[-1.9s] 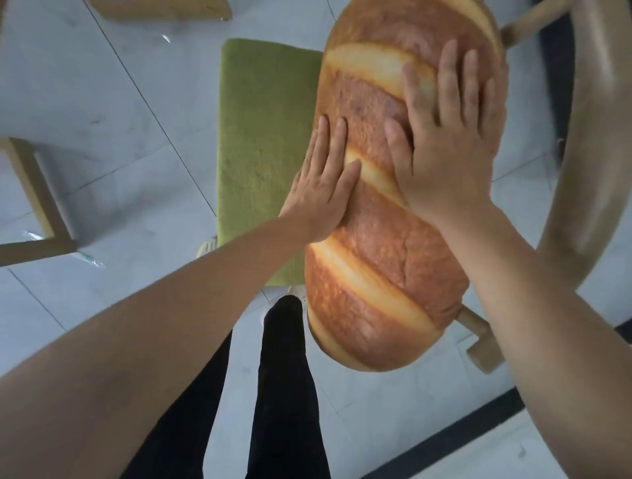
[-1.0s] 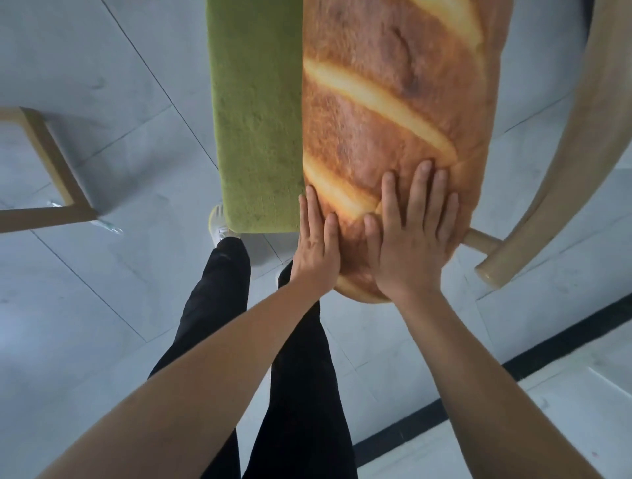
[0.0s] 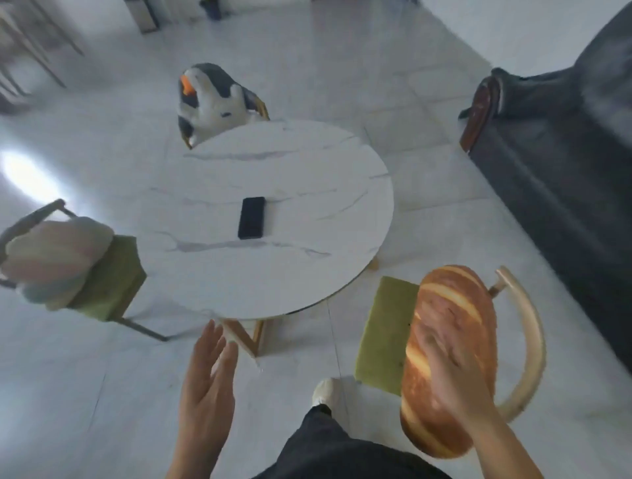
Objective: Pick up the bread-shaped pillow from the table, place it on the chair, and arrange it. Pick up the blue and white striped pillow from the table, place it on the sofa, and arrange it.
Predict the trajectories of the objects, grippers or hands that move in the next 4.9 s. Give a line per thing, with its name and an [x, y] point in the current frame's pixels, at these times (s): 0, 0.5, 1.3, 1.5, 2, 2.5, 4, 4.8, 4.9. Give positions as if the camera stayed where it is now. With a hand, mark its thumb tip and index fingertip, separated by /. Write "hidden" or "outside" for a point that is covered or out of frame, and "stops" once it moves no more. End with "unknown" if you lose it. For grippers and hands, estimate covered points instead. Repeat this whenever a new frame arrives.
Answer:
left hand: [231, 346]/[221, 320] outside unknown
right hand: [419, 321]/[419, 300] outside/[192, 460] outside outside outside outside unknown

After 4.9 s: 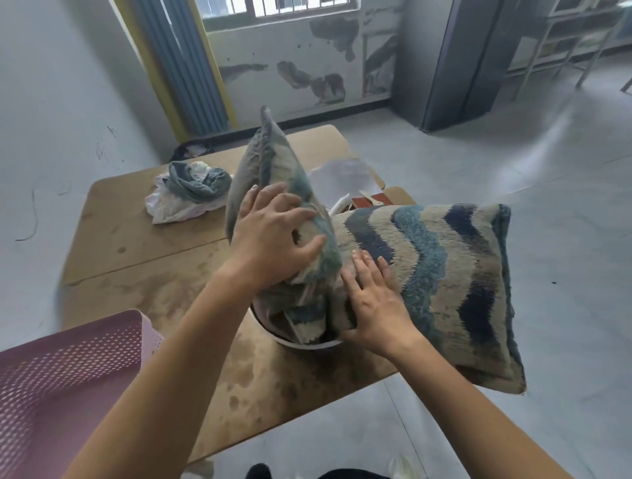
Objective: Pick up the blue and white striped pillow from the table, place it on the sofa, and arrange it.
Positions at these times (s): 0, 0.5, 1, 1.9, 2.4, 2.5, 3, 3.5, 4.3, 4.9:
blue and white striped pillow: [430, 284] [409, 285] [410, 284] [433, 199] [436, 123] [454, 100] [625, 195] outside hidden hidden
blue and white striped pillow: [279, 227] [246, 234] [248, 249] [289, 249] [289, 249] [297, 246] [279, 239] [279, 239] hidden hidden
left hand: [326, 235]/[318, 213] [332, 301]/[320, 276] [307, 353]/[310, 299] [334, 333]/[323, 311] [332, 334]/[330, 313] [329, 337]/[326, 315] [365, 264]/[361, 241] outside unknown
right hand: [331, 328]/[344, 255] [340, 329]/[350, 275] [359, 369]/[372, 362] [382, 237]/[401, 232] [420, 138]/[451, 125] [480, 66]/[522, 56] outside unknown

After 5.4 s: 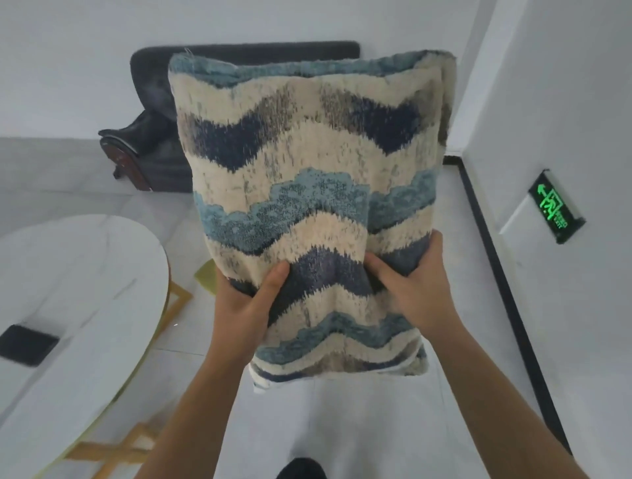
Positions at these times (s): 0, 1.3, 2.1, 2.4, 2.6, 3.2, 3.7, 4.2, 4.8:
blue and white striped pillow: [321, 222] [292, 40] [204, 36] [173, 22] [162, 21] [152, 43] [179, 82] [192, 100] [195, 103]
left hand: [288, 262]/[250, 237] [273, 56]/[268, 55] [193, 52]/[183, 58] [163, 38]/[138, 25] [161, 38]/[150, 9] [153, 61]/[151, 59] [176, 101]/[175, 95] [187, 110]/[184, 104] [188, 115]/[185, 108]
right hand: [363, 257]/[403, 231] [311, 44]/[319, 39] [216, 44]/[222, 36] [182, 36]/[187, 29] [168, 39]/[170, 30] [179, 75]/[183, 65] [200, 104]/[201, 98] [203, 114]/[211, 107] [206, 112]/[210, 100]

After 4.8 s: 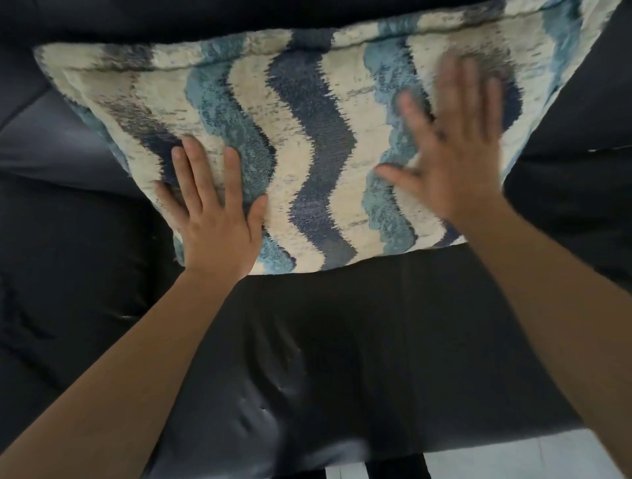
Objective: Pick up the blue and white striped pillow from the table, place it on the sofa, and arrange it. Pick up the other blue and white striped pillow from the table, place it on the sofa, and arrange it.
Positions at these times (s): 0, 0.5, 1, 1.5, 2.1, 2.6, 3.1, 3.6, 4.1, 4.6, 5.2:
blue and white striped pillow: [321, 143] [325, 155] [325, 163] [396, 263] [396, 263] [396, 263] [396, 263] hidden hidden hidden hidden
left hand: [260, 195]/[218, 150] [309, 245]/[284, 202] [281, 247]/[216, 241] [277, 433]/[258, 379] unknown
right hand: [378, 167]/[410, 79] [354, 249]/[384, 203] [365, 229]/[440, 207] [408, 410]/[419, 352] unknown

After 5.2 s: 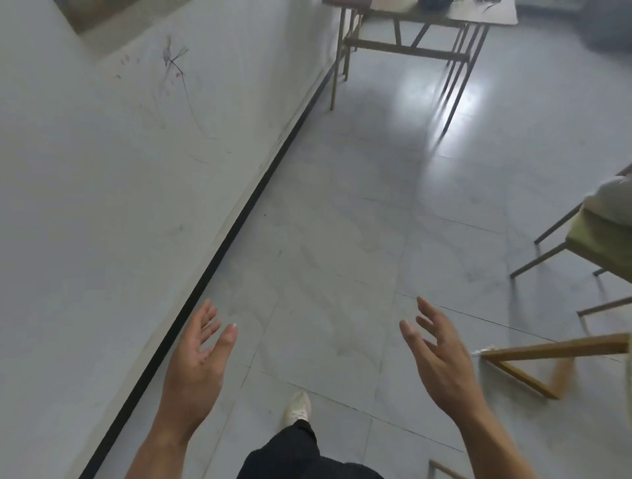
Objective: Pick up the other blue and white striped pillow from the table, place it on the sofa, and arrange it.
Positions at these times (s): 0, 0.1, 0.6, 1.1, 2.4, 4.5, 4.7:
left hand: [233, 325]/[211, 293] [256, 246]/[240, 222] [368, 73]/[355, 65] [385, 27]/[375, 19] outside unknown
right hand: [406, 324]/[418, 295] [424, 264]/[439, 242] [483, 121]/[498, 121] [470, 39]/[482, 34] outside unknown

